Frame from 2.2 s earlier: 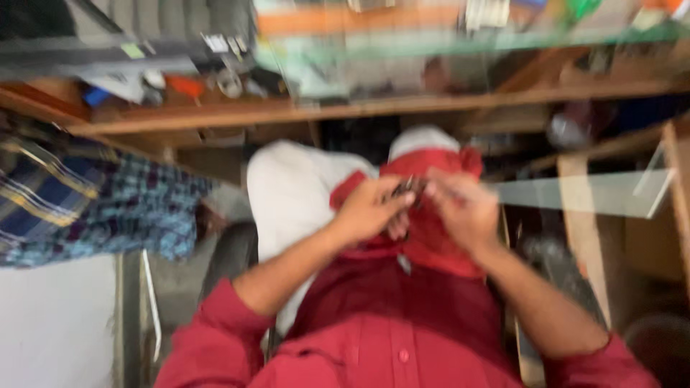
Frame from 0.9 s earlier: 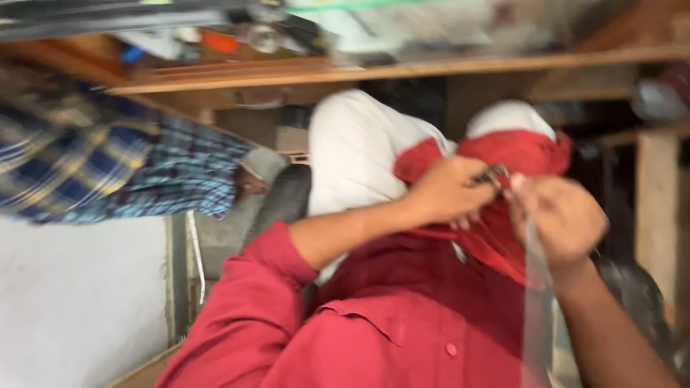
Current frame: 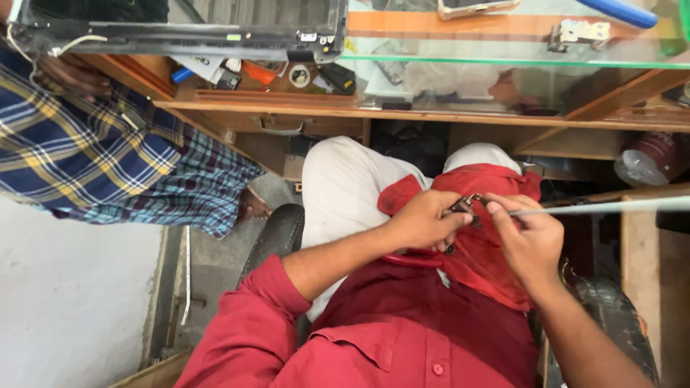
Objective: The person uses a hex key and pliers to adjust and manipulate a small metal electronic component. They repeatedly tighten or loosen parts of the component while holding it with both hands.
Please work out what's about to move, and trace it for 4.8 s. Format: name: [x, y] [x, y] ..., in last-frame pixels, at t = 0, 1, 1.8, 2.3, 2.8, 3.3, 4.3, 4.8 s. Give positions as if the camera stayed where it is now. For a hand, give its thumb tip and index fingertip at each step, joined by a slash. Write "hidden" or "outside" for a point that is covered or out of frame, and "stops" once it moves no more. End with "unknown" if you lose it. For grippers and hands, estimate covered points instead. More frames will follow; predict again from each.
metal laptop hinge with long thin arm: [479, 202] [497, 193] [468, 219] [508, 197] [475, 211] [492, 208] [500, 202] [499, 203]
left hand: [467, 216]/[466, 221] [479, 216]/[490, 207] [474, 211]/[470, 223] [474, 220]/[490, 206] [471, 223]/[478, 217] [474, 219]/[486, 216] [482, 220]/[495, 215] [481, 218]/[494, 214]
right hand: [488, 207]/[486, 197] [510, 195]/[503, 188] [470, 241]/[478, 217] [541, 201]/[527, 187] [490, 229]/[498, 215] [511, 221]/[513, 210] [529, 202]/[535, 187] [523, 198]/[533, 189]

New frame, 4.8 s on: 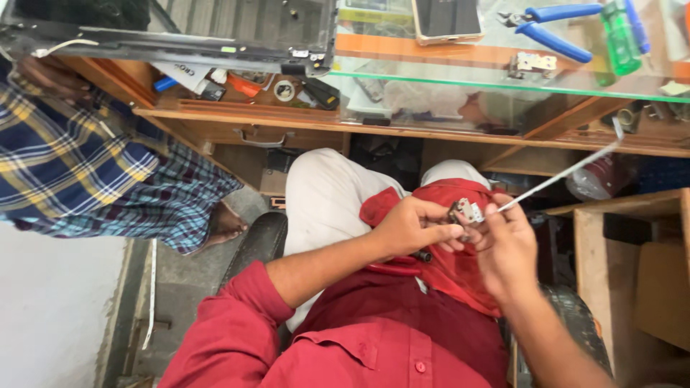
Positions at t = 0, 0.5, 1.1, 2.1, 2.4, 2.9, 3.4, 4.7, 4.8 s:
metal laptop hinge with long thin arm: [468, 211] [466, 215] [470, 217] [463, 227] [483, 220] [481, 221] [462, 228] [482, 206] [466, 209]
left hand: [453, 225]/[464, 222] [450, 229]/[462, 227] [448, 236]/[462, 231] [462, 242]/[462, 235] [460, 241]/[466, 223] [451, 235]/[463, 228] [454, 243]/[452, 248] [459, 222]/[447, 233] [459, 220]/[449, 233]
right hand: [489, 208]/[497, 199] [490, 213]/[498, 208] [495, 219]/[505, 215] [456, 244]/[463, 255] [498, 229]/[509, 234] [500, 226]/[513, 232] [460, 241]/[456, 247] [493, 216]/[505, 210] [469, 230]/[470, 230]

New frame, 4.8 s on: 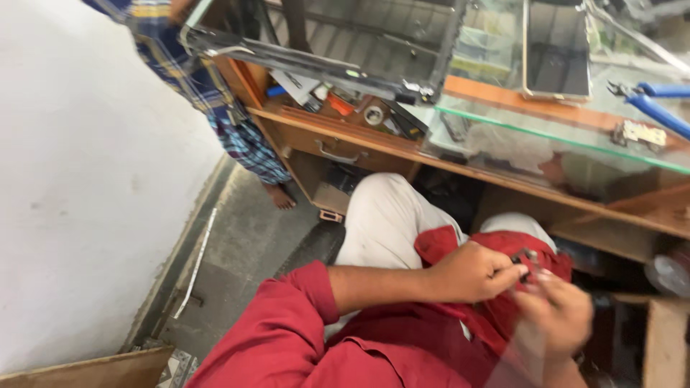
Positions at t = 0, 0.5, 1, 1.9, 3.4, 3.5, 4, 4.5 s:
metal laptop hinge with long thin arm: [533, 265] [527, 264] [527, 261] [526, 259] [542, 274] [544, 275] [551, 281] [549, 279]
left hand: [523, 275]/[508, 285] [520, 273]/[508, 282] [517, 271]/[505, 283] [516, 265]/[500, 277] [513, 281]/[495, 291] [516, 284]/[497, 292] stops
right hand: [532, 288]/[533, 288] [527, 288]/[530, 287] [536, 285]/[533, 287] [526, 288]/[520, 281] [550, 291]/[567, 287] [560, 284]/[584, 284] [568, 290]/[582, 294] [558, 289]/[582, 292]

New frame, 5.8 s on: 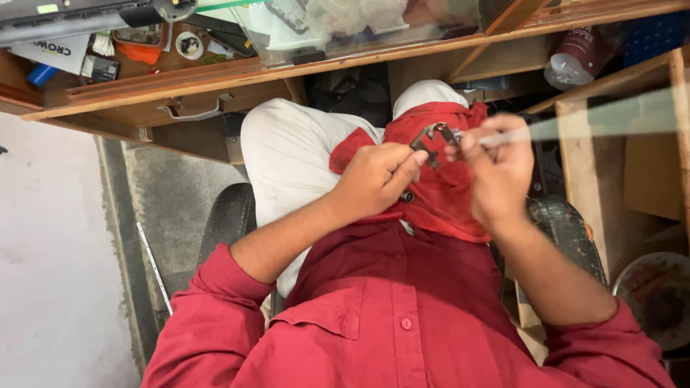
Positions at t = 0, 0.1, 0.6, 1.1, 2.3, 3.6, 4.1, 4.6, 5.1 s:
metal laptop hinge with long thin arm: [447, 134] [446, 137] [441, 133] [437, 136] [447, 129] [433, 148] [460, 136] [454, 151] [451, 140]
left hand: [421, 157]/[409, 175] [422, 156]/[409, 176] [420, 148]/[409, 169] [418, 145]/[403, 164] [421, 150]/[411, 149] [421, 168]/[409, 173] [423, 157]/[424, 131] [424, 175]/[433, 135] [420, 165]/[434, 124]
right hand: [467, 141]/[469, 136] [462, 137]/[475, 131] [453, 143]/[463, 144] [447, 149]/[455, 150] [456, 139]/[468, 157] [444, 159]/[455, 177] [480, 142]/[504, 146] [466, 159]/[482, 165] [468, 140]/[480, 131]

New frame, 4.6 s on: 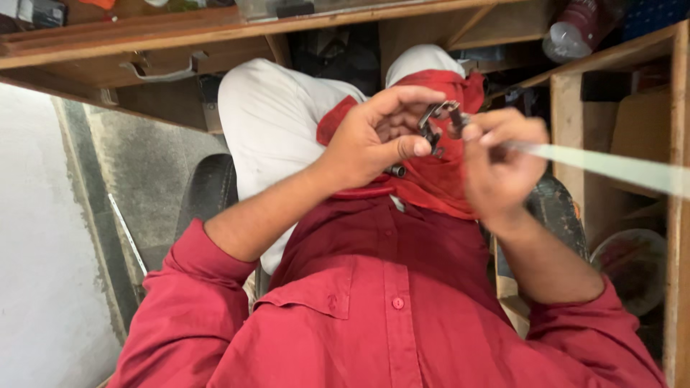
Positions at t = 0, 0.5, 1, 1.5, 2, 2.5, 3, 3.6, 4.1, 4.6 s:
metal laptop hinge with long thin arm: [455, 119] [451, 107] [440, 107] [433, 108] [428, 116] [429, 115] [445, 109] [429, 111] [451, 103] [452, 104]
left hand: [421, 144]/[432, 101] [417, 134]/[433, 89] [410, 124]/[421, 85] [410, 123]/[421, 86] [411, 121]/[423, 84] [410, 123]/[424, 85] [414, 133]/[426, 91] [416, 129]/[424, 88] [419, 135]/[431, 90] [418, 133]/[432, 93]
right hand: [467, 127]/[484, 135] [469, 108]/[483, 98] [456, 112]/[464, 117] [446, 121]/[456, 128] [444, 136]/[442, 145] [437, 132]/[442, 146] [457, 120]/[470, 131] [441, 131]/[450, 141] [466, 109]/[474, 121] [468, 103]/[491, 106]

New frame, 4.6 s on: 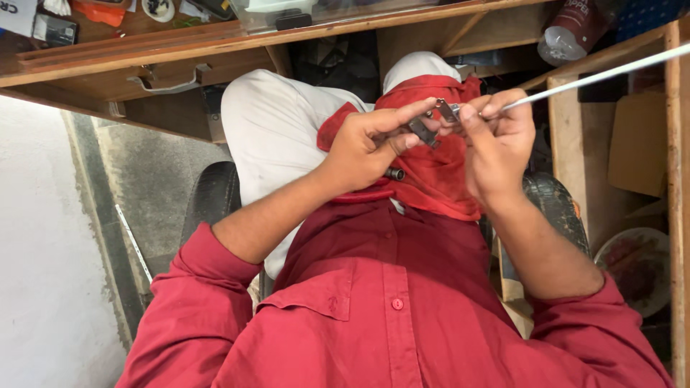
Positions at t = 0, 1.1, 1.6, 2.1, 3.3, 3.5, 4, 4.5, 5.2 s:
metal laptop hinge with long thin arm: [446, 112] [447, 123] [448, 118] [418, 109] [410, 107] [417, 125] [486, 131] [514, 137] [450, 114]
left hand: [414, 140]/[427, 101] [419, 158]/[433, 102] [430, 150]/[435, 99] [410, 136]/[409, 90] [398, 141]/[393, 98] [413, 143]/[411, 98] [475, 152]/[484, 105] [497, 160]/[512, 110] [429, 145]/[433, 98]
right hand: [463, 111]/[485, 113] [467, 119]/[485, 122] [459, 116]/[480, 119] [433, 122]/[447, 133] [427, 108]/[436, 116] [432, 137]/[438, 150] [505, 159]/[501, 167] [534, 162]/[533, 174] [472, 129]/[469, 136]

